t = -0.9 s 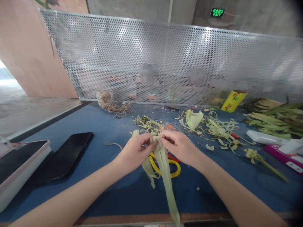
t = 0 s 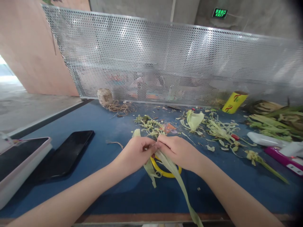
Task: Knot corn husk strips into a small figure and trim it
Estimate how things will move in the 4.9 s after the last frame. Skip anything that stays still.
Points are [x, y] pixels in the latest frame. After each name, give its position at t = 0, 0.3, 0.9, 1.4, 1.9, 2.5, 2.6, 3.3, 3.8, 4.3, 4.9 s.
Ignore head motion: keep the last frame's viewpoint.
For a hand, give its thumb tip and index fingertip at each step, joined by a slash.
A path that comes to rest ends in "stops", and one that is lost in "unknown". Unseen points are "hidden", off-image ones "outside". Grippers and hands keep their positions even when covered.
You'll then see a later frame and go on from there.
long pale green corn husk strip: [172, 168] [165, 173] [166, 171] [163, 172] [166, 168] [162, 167] [164, 166] [169, 157] [169, 156] [171, 153] [165, 156]
left hand: [158, 145]/[155, 158] [155, 147]/[153, 158] [157, 146]/[152, 155] [157, 148]/[153, 156] [160, 146]/[158, 152] [155, 142]/[157, 143] [154, 143]/[158, 143] [148, 141]/[155, 143] [161, 143]/[157, 142] [157, 141]/[154, 146] [163, 143]/[160, 147]
right hand: [159, 145]/[166, 151] [160, 148]/[167, 154] [160, 144]/[166, 151] [162, 148]/[170, 152] [162, 141]/[171, 149] [160, 140]/[163, 149] [160, 137]/[165, 146] [160, 140]/[162, 147] [160, 139]/[162, 145] [163, 133]/[164, 142] [160, 141]/[165, 147]

